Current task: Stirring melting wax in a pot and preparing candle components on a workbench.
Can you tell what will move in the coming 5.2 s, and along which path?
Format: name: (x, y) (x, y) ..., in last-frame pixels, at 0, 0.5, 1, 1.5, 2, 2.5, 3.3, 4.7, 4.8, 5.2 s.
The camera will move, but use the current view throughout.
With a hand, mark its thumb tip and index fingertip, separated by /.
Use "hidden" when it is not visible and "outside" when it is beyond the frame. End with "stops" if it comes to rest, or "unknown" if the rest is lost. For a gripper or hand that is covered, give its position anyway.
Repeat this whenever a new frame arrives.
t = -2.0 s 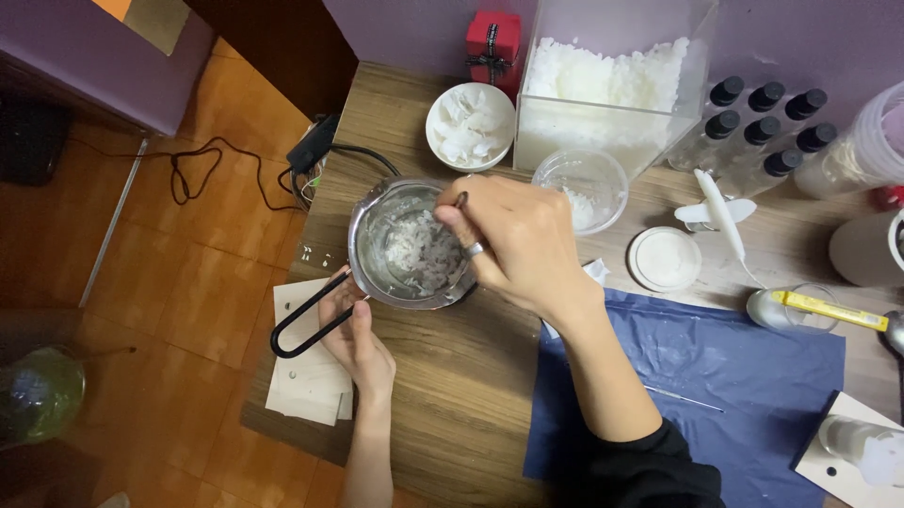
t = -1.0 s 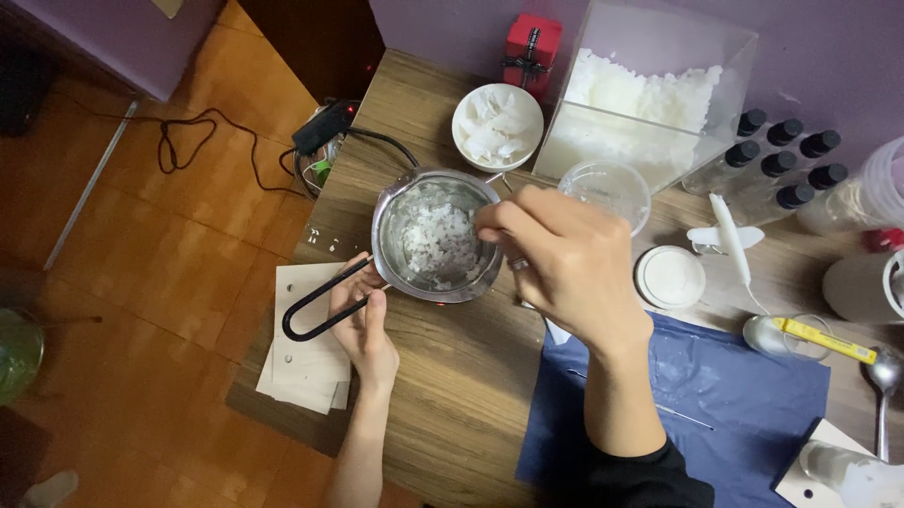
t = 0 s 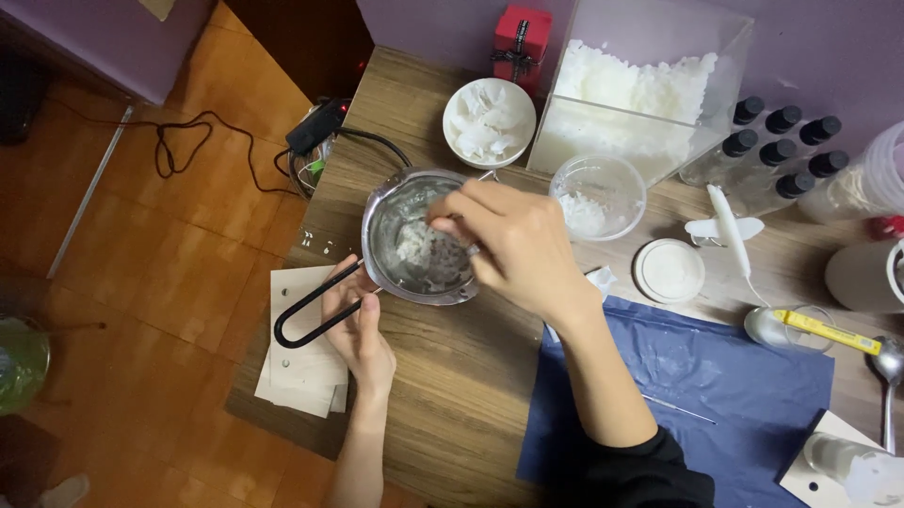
metal stirring spoon: (435, 233) (476, 215) (414, 270) (443, 226) (464, 232) (439, 249) (427, 227) (469, 220) (468, 230) (400, 257)
right hand: (440, 218)/(443, 228) (490, 201)/(494, 219) (422, 273)/(433, 284) (462, 222)/(454, 222) (473, 221)/(484, 239) (451, 248)/(456, 265) (436, 224)/(439, 230) (482, 216)/(480, 224) (477, 226)/(480, 236) (407, 252)/(413, 265)

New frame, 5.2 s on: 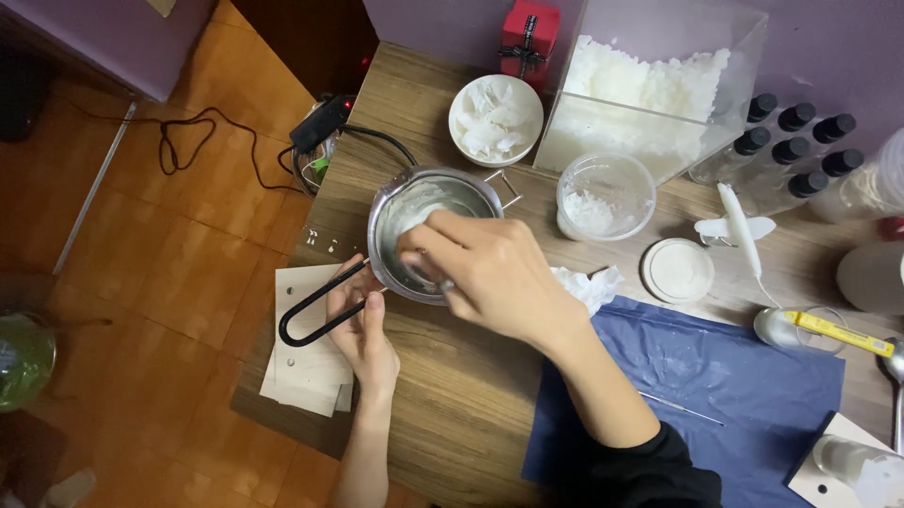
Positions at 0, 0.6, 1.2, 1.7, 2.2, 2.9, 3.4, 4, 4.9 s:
metal stirring spoon: (405, 255) (447, 242) (480, 210) (428, 229) (470, 220) (469, 212) (438, 219) (431, 230) (431, 226)
left hand: (376, 288)/(357, 258) (376, 289)/(357, 257) (377, 290)/(356, 258) (375, 289)/(356, 257) (375, 290)/(355, 257) (376, 291)/(358, 260) (376, 288)/(356, 258) (346, 311)/(351, 259) (387, 290)/(356, 259)
right hand: (413, 250)/(419, 263) (455, 243)/(464, 253) (481, 206)/(488, 217) (428, 224)/(428, 234) (472, 213)/(481, 232) (474, 212)/(484, 224) (437, 219)/(444, 223) (432, 229)/(441, 235) (452, 213)/(440, 219)

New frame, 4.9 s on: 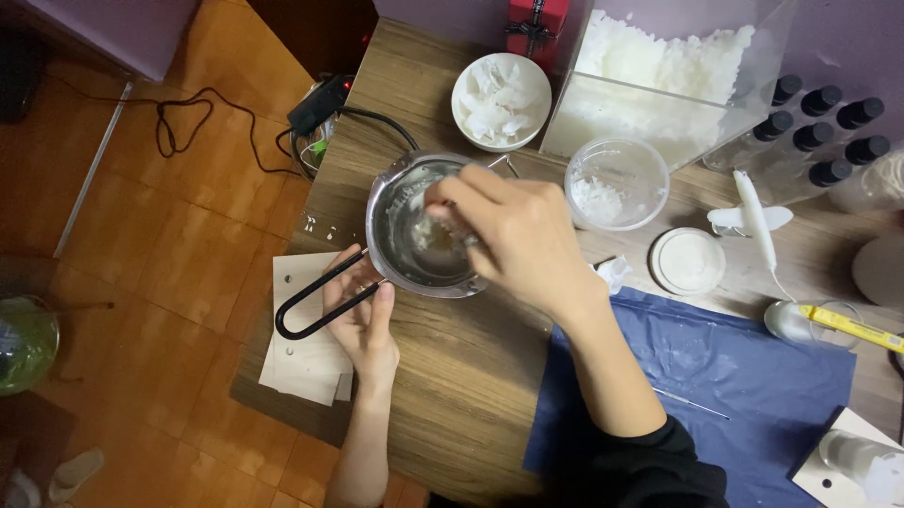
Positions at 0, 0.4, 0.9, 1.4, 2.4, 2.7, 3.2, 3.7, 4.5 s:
metal stirring spoon: (434, 217) (464, 211) (464, 198) (435, 216) (455, 216) (429, 227) (443, 227) (474, 202) (484, 195)
left hand: (388, 282)/(355, 250) (386, 281)/(357, 250) (386, 280)/(354, 252) (386, 281)/(353, 250) (385, 281)/(353, 250) (385, 279)/(354, 248) (384, 280)/(354, 247) (383, 280)/(356, 248) (420, 288)/(334, 240)
right hand: (456, 203)/(443, 210) (470, 204)/(495, 228) (467, 201)/(474, 202) (434, 209)/(440, 218) (461, 213)/(474, 222) (429, 218)/(432, 228) (449, 221)/(458, 236) (480, 197)/(485, 205) (481, 185)/(488, 190)

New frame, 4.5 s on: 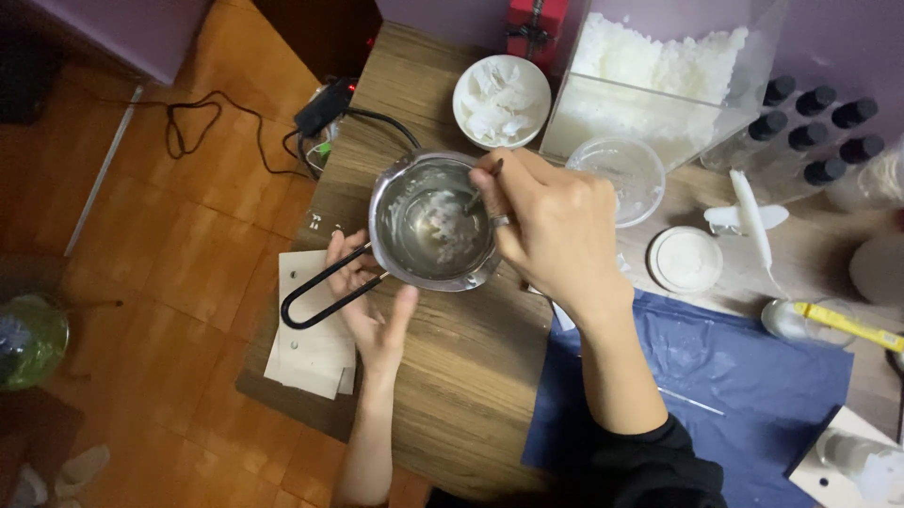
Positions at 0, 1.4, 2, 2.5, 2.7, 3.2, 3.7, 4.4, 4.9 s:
metal stirring spoon: (480, 190) (536, 256) (508, 218) (488, 226) (486, 224) (501, 200) (466, 197) (461, 192) (452, 208)
left hand: (420, 282)/(337, 235) (487, 290)/(378, 265) (479, 301)/(369, 262) (486, 298)/(380, 262) (474, 293)/(367, 261) (441, 278)/(344, 224) (375, 275)/(349, 219) (371, 260)/(347, 232) (354, 267)/(355, 234)
right hand: (477, 180)/(484, 185) (549, 240)/(535, 245) (510, 201)/(509, 205) (496, 206)/(497, 216) (493, 204)/(495, 213) (503, 190)/(495, 195) (469, 192)/(470, 196) (467, 181)/(461, 193) (459, 195)/(462, 204)

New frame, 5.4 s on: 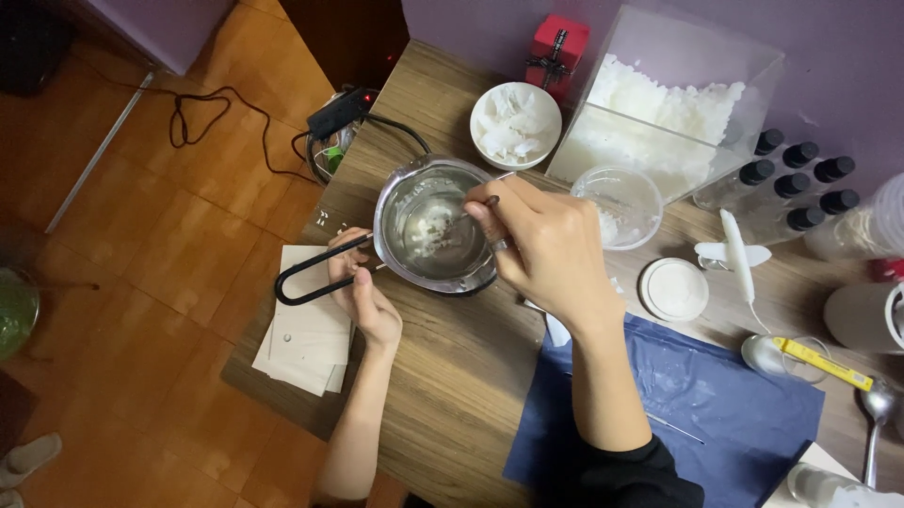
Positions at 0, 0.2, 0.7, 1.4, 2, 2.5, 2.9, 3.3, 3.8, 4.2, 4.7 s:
metal stirring spoon: (468, 212) (471, 211) (467, 209) (456, 224) (455, 232) (478, 204) (464, 223) (487, 200) (461, 213) (482, 228) (468, 213)
right hand: (471, 204)/(476, 213) (475, 202)/(474, 211) (472, 200)/(469, 208) (460, 212)/(462, 221) (456, 221)/(456, 228) (482, 193)/(482, 200) (469, 224)/(472, 235) (489, 195)/(491, 202) (462, 207)/(458, 204) (478, 210)/(491, 216) (469, 202)/(467, 207)

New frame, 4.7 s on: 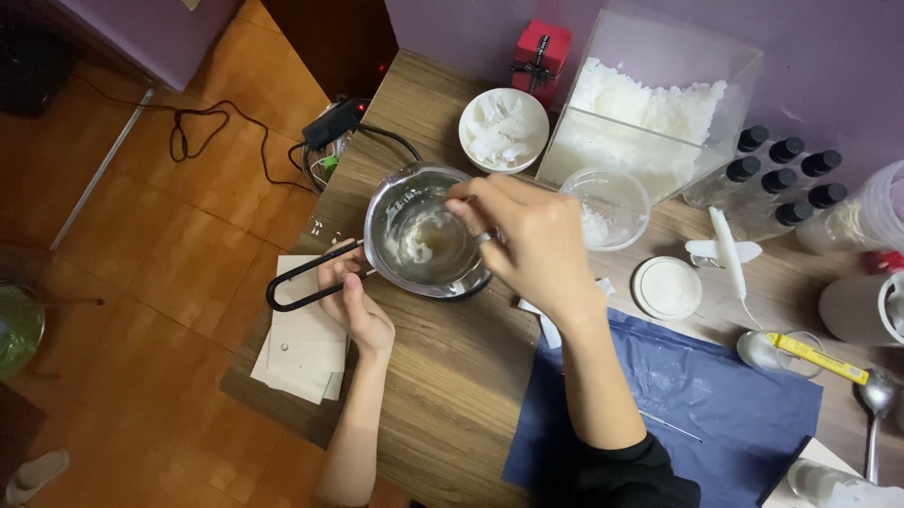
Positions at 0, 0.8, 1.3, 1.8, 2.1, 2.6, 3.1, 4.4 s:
metal stirring spoon: (451, 213) (483, 207) (469, 213) (471, 216) (476, 206) (444, 223) (476, 218) (454, 217)
right hand: (450, 202)/(450, 207) (480, 203)/(483, 210) (473, 212)/(475, 213) (475, 207)/(473, 212) (478, 196)/(478, 201) (440, 221)/(443, 228) (472, 203)/(474, 216) (448, 213)/(452, 225)

